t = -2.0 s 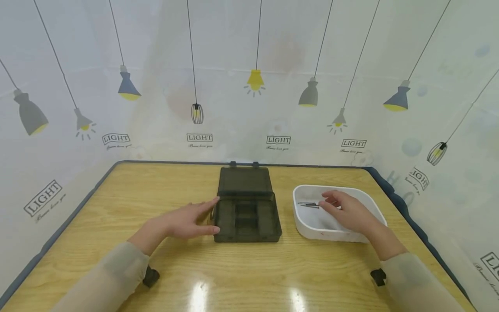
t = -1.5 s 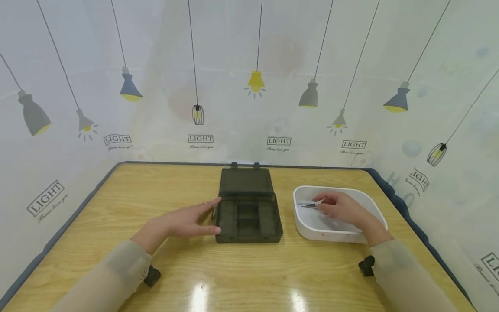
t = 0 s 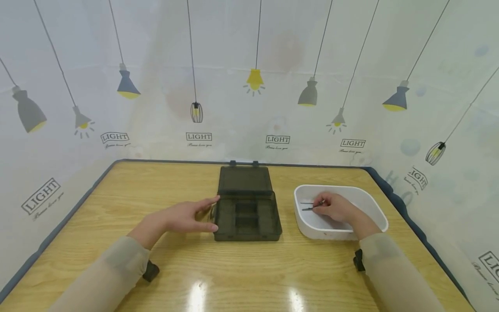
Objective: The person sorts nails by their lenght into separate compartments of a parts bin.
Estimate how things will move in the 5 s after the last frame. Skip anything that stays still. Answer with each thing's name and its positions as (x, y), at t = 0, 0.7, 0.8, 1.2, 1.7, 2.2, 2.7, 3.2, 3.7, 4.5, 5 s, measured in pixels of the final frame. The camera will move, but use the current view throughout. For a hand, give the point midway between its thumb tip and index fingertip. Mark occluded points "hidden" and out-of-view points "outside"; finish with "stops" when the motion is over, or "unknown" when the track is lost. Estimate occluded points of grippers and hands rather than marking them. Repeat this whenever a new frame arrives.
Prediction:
long metal nail: hidden hidden hidden hidden hidden hidden hidden hidden (315, 202) (300, 184) (271, 189)
right hand: (311, 206) (311, 205) (311, 206) (311, 206) (312, 206) (312, 205) (311, 206) (311, 205) (311, 204) (299, 187) (271, 191)

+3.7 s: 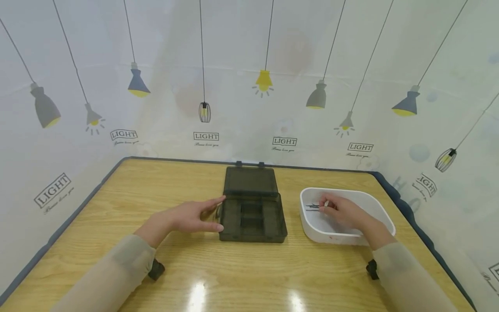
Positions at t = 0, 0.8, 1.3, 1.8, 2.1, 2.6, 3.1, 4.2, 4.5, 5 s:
long metal nail: (320, 205) (307, 187) (278, 190) (252, 202) (241, 208) (238, 218) (234, 222) stops
right hand: (317, 207) (305, 189) (277, 193) (252, 203) (242, 206) (239, 207) (266, 200) (323, 205) (319, 205) (316, 209)

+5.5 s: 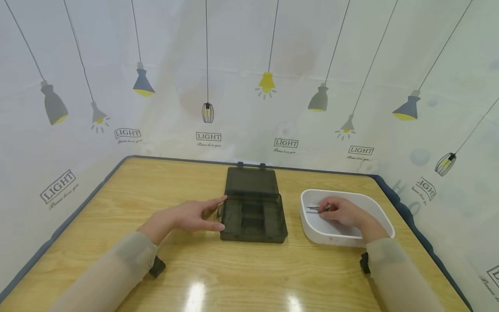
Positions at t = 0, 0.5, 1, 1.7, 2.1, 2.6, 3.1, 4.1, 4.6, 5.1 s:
long metal nail: hidden hidden (316, 208) (316, 201) (316, 199) (308, 189) (285, 195) (237, 217) hidden hidden
right hand: (316, 211) (317, 213) (317, 213) (316, 205) (312, 203) (304, 192) (280, 195) (240, 211) (246, 208) (294, 195)

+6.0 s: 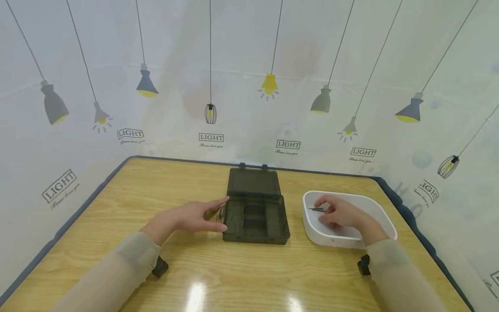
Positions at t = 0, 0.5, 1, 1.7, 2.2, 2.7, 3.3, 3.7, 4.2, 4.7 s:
long metal nail: hidden hidden hidden (317, 216) (319, 211) (318, 205) (303, 201) (286, 203) (266, 201) (249, 209)
right hand: (314, 211) (315, 212) (315, 214) (316, 214) (318, 211) (314, 203) (300, 196) (285, 198) (266, 198) (249, 202)

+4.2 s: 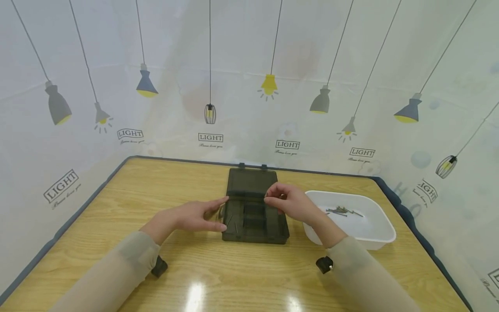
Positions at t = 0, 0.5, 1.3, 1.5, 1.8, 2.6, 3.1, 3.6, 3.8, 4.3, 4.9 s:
long metal nail: (265, 201) (248, 209) hidden hidden hidden hidden hidden hidden hidden hidden hidden
right hand: (265, 197) (249, 202) (264, 200) (283, 197) (308, 198) (319, 214) (320, 216) (320, 217) (320, 217) (320, 216) (320, 207)

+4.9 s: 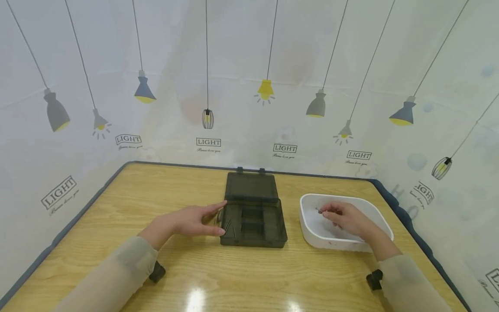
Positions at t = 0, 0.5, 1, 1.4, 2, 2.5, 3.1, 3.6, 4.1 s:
long metal nail: (320, 211) (317, 195) (304, 193) (289, 194) (265, 198) (248, 206) (235, 227) hidden hidden
right hand: (317, 210) (314, 197) (301, 192) (286, 195) (264, 196) (249, 201) (244, 208) (267, 203) (315, 205)

